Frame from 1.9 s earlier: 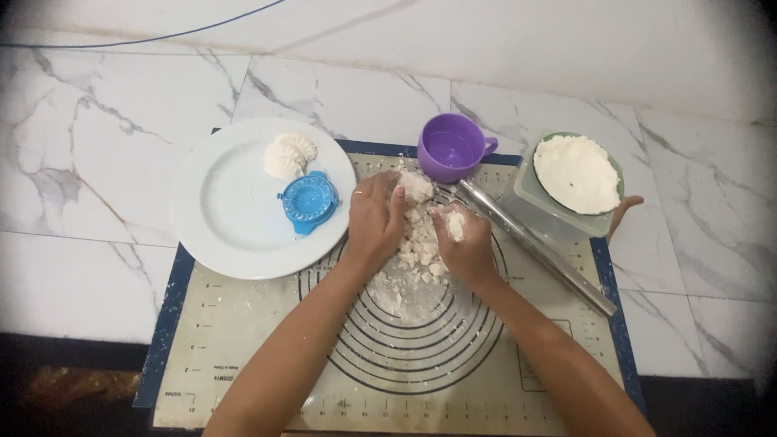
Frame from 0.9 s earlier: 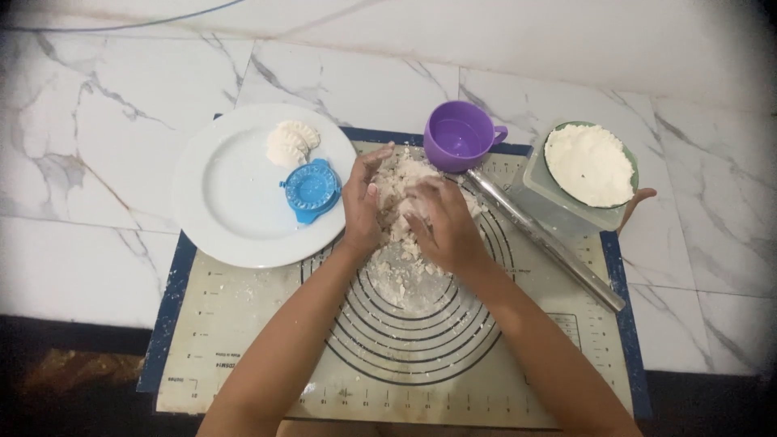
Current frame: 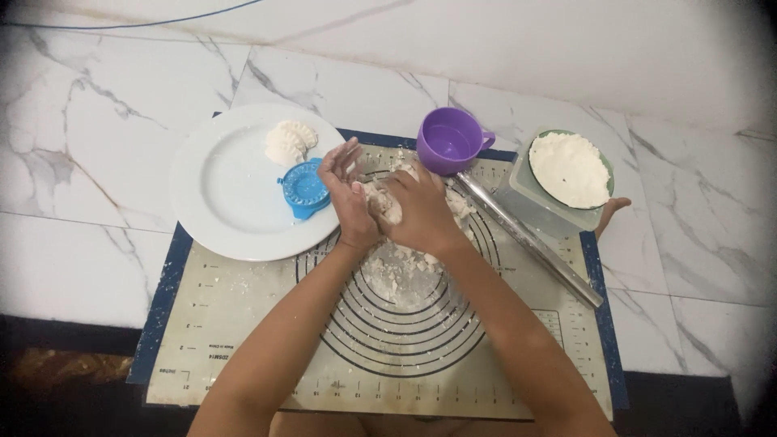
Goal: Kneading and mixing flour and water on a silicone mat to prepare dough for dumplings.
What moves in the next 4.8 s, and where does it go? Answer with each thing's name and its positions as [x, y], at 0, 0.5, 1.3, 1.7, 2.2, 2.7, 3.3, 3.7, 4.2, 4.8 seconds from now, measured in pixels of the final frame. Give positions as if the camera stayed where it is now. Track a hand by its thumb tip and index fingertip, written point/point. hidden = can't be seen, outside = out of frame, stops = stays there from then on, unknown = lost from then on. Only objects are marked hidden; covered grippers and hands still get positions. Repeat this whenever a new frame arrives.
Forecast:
crumbly white dough: [388, 206] [407, 231] [414, 218] [414, 217] [417, 206] [413, 202] [400, 205] [409, 205] stops
left hand: [356, 182]/[339, 145] [385, 174]/[387, 157] [413, 175]/[402, 189] [415, 187]/[412, 178] [426, 190]/[401, 182] [396, 166]/[400, 183] [372, 178]/[398, 144] [371, 172]/[396, 144] [379, 173]/[401, 147] [380, 171]/[402, 148]
right hand: [376, 219]/[381, 184] [388, 259]/[402, 192] [393, 258]/[420, 181] [396, 247]/[421, 183] [397, 237]/[421, 182] [409, 225]/[418, 185] [392, 231]/[406, 185] [416, 219]/[435, 196] [419, 211]/[434, 194] [427, 210]/[437, 201]

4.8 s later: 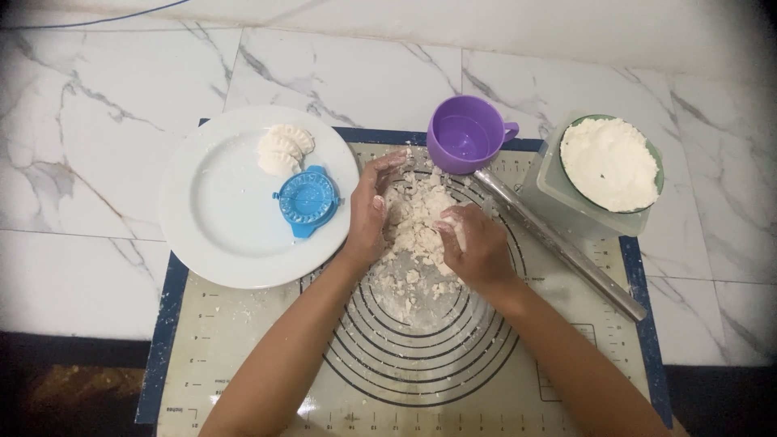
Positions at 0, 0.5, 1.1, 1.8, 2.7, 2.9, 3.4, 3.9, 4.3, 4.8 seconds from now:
crumbly white dough: [420, 223] [432, 224] [415, 228] [432, 224] [431, 218] [431, 219] [429, 217] [427, 217] [436, 219] [437, 220]
left hand: [377, 195]/[404, 157] [410, 204]/[401, 170] outside/[585, 425] [431, 271]/[434, 225] [429, 262]/[425, 203] [427, 248]/[425, 197] [406, 254]/[419, 185] stops
right hand: [436, 224]/[448, 213] [453, 210]/[462, 208] [453, 232]/[445, 170] [458, 211]/[447, 174] [440, 245]/[439, 226] [442, 249]/[443, 239] [439, 254]/[431, 243] [439, 245]/[432, 246] [486, 195]/[488, 195] [514, 165]/[530, 152]

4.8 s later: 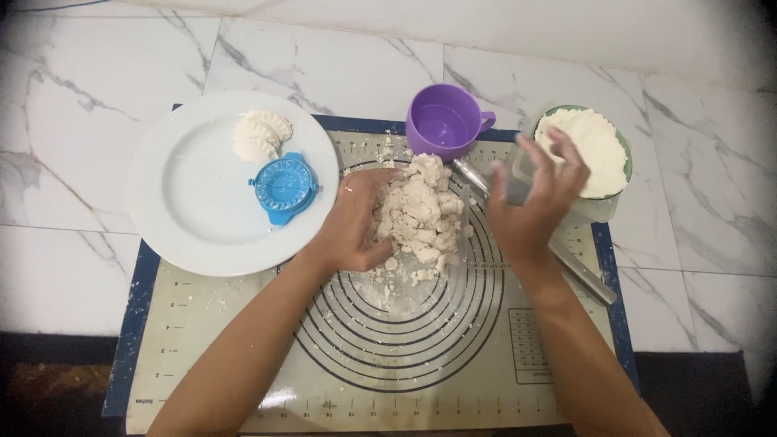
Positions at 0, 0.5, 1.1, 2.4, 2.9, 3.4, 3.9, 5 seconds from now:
crumbly white dough: [419, 211] [409, 211] [413, 211] [415, 212] [417, 213] [408, 208] [408, 204] [400, 209]
left hand: [387, 245]/[396, 173] [387, 244]/[395, 174] [390, 242]/[396, 174] [390, 244]/[396, 175] [388, 244]/[397, 174] [392, 235]/[398, 171] [400, 219]/[392, 160] [403, 214]/[406, 171]
right hand: [493, 157]/[509, 144] [421, 240]/[411, 234] [433, 209]/[438, 204] [445, 206]/[439, 198] [527, 151]/[550, 137] [416, 205]/[450, 162] [390, 247]/[438, 168] [372, 264]/[410, 171]

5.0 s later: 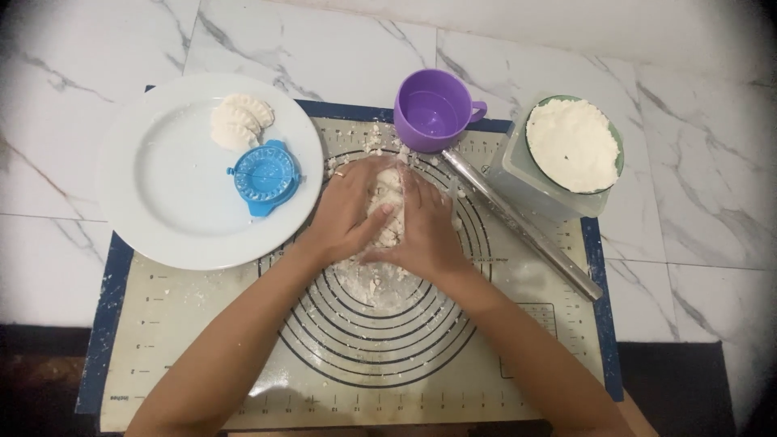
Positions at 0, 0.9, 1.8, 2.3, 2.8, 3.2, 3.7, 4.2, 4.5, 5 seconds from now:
crumbly white dough: [388, 204] [388, 215] [389, 215] [380, 227] [354, 221] [360, 211] [383, 190] [377, 224] [375, 203] [361, 185]
left hand: [392, 210]/[395, 163] [389, 171]/[375, 186] [371, 156]/[372, 191] [319, 164]/[360, 150] [306, 174]/[356, 137] [306, 167]/[356, 132] [322, 182]/[354, 132] [348, 210]/[375, 149] [339, 168]/[378, 159] [340, 150]/[368, 170]
right hand: [359, 260]/[400, 163] [375, 226]/[391, 184] [382, 226]/[391, 196] [380, 199]/[413, 188] [329, 267]/[357, 159] [331, 234]/[361, 170] [360, 191]/[392, 155] [393, 179]/[395, 181] [385, 178]/[381, 173] [364, 167]/[376, 172]

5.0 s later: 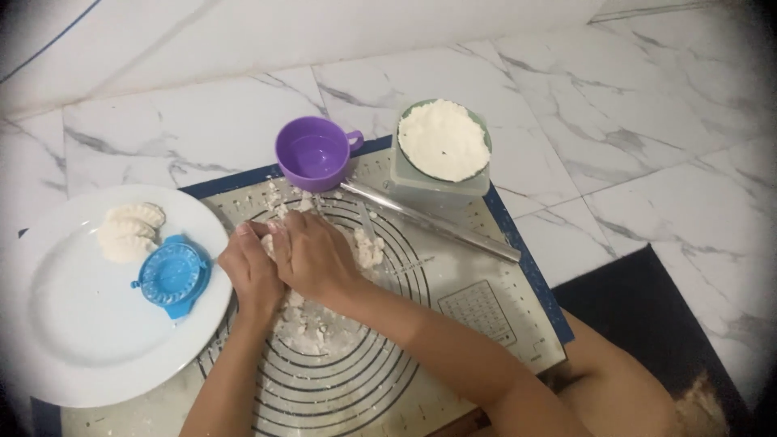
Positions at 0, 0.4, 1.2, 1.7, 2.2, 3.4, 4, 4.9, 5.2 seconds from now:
crumbly white dough: [277, 249] [278, 259] [289, 271] [309, 275] [317, 269] [310, 276] [292, 265] [285, 252] [287, 261]
left hand: [241, 227]/[280, 232] [245, 229]/[275, 247] [254, 234]/[275, 266] [251, 229]/[264, 219] [257, 228]/[270, 207] [267, 259]/[271, 221] [272, 265]/[273, 215] [300, 253]/[275, 222] [306, 249]/[281, 229]
right hand: [271, 233]/[289, 230] [278, 229]/[288, 239] [289, 222]/[299, 251] [300, 228]/[315, 226] [349, 250]/[360, 225] [328, 314]/[337, 227] [290, 319]/[298, 214] [296, 272]/[300, 229] [300, 277]/[305, 246]

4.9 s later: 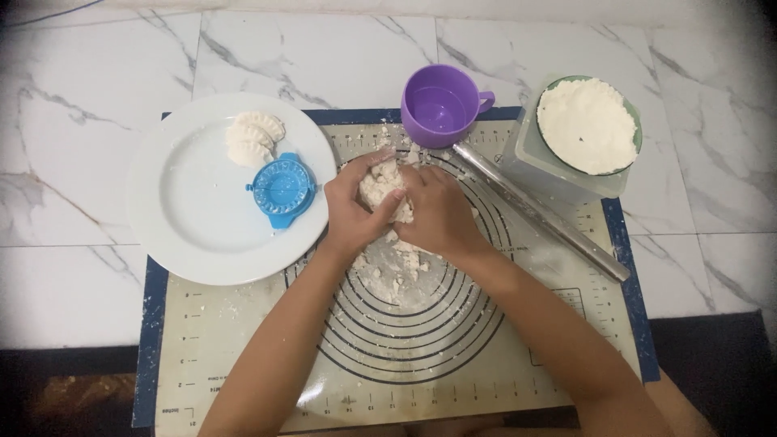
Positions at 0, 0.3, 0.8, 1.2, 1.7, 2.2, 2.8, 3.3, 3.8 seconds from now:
crumbly white dough: [385, 191] [385, 200] [389, 209] [392, 209] [409, 205] [409, 211] [386, 212] stops
left hand: [406, 193]/[387, 157] [411, 191]/[390, 166] [388, 169]/[372, 197] [370, 162]/[370, 203] [354, 169]/[371, 161] [360, 181]/[374, 149] [339, 189]/[372, 141] [341, 180]/[372, 143] [335, 179]/[366, 139]
right hand: [385, 214]/[401, 172] [388, 220]/[401, 190] [391, 232]/[397, 187] [393, 228]/[398, 183] [420, 217]/[413, 178] [415, 196]/[420, 161] [364, 239]/[397, 173] [382, 231]/[393, 182] [393, 222]/[400, 186]

